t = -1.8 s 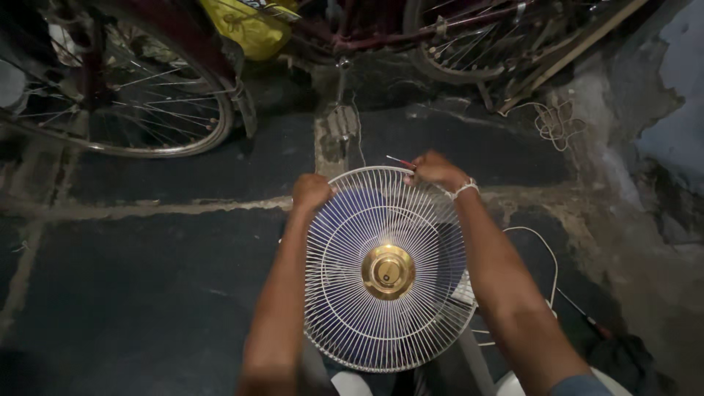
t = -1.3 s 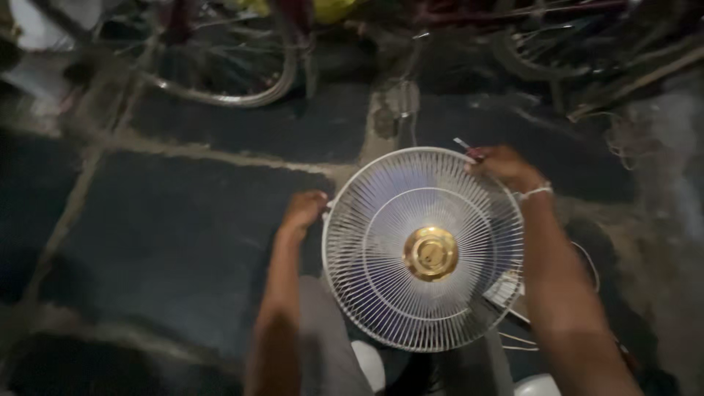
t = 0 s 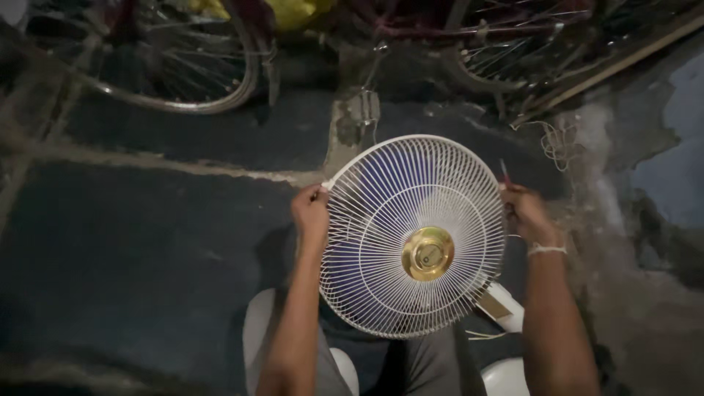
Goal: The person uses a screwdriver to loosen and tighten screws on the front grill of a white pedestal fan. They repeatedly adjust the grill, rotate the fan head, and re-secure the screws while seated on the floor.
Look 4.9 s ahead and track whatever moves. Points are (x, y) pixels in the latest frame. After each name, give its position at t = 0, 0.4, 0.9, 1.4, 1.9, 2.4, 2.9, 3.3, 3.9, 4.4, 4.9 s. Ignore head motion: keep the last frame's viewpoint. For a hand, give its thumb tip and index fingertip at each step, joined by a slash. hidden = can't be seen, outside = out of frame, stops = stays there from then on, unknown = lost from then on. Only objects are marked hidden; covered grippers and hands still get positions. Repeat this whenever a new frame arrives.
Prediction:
white fan with wire grill: (416, 240) (459, 260) (500, 308) (479, 341) (496, 347) (494, 346) (493, 341) (493, 332) (478, 321) (475, 316) (477, 307)
small red screwdriver: (507, 181) (517, 209) (535, 259) (565, 341) (444, 388) (424, 367) (418, 360) (421, 359) (414, 345) (414, 344) (415, 335)
left hand: (326, 189)/(326, 185) (359, 212)/(359, 205) (382, 311)/(386, 294) (376, 343)/(380, 323) (377, 355)/(382, 327) (371, 343)/(374, 321) (372, 339)/(375, 321) (377, 343)/(379, 321) (373, 338)/(374, 319) stops
right hand: (502, 191)/(494, 188) (587, 266)/(585, 253) (630, 364)/(621, 346) outside/(594, 370) outside outside/(457, 380) outside/(454, 368) outside/(459, 374) (451, 380)/(446, 347) (450, 365)/(447, 339) (460, 358)/(442, 321)

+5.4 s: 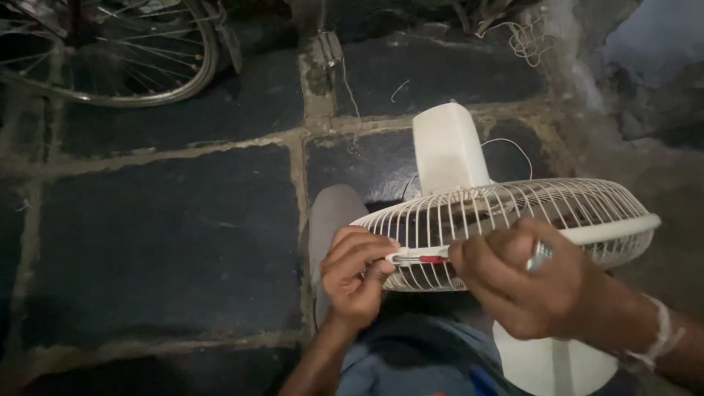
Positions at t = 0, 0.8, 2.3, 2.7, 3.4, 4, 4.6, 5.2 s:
white fan with wire grill: (489, 218) (498, 218) (499, 211) (497, 210) (502, 210) (502, 211) (503, 205) (503, 202)
small red screwdriver: (433, 260) (434, 259) (436, 251) (436, 250) (442, 252) (437, 241) (443, 246) (443, 243)
right hand: (475, 253)/(461, 243) (472, 271)/(462, 256) (468, 266)/(472, 245) (473, 250)/(460, 230) (478, 246)/(469, 230) (475, 262)/(462, 226) (477, 264)/(486, 251) (483, 262)/(477, 245)

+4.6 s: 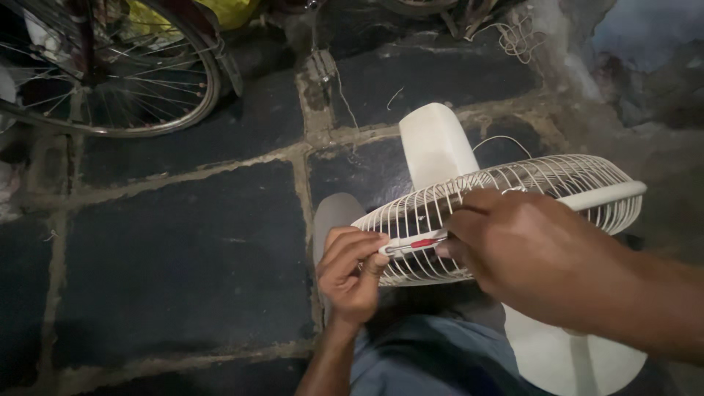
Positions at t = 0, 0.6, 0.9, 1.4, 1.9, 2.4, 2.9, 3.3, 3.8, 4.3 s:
right hand: (458, 257)/(468, 244) (464, 254)/(458, 239) (475, 254)/(444, 223) (448, 251)/(460, 234) (443, 236)/(478, 254) (454, 247)/(442, 235) (441, 244)/(453, 242) (460, 252)/(444, 234) (463, 255)/(461, 248) (463, 256)/(453, 234)

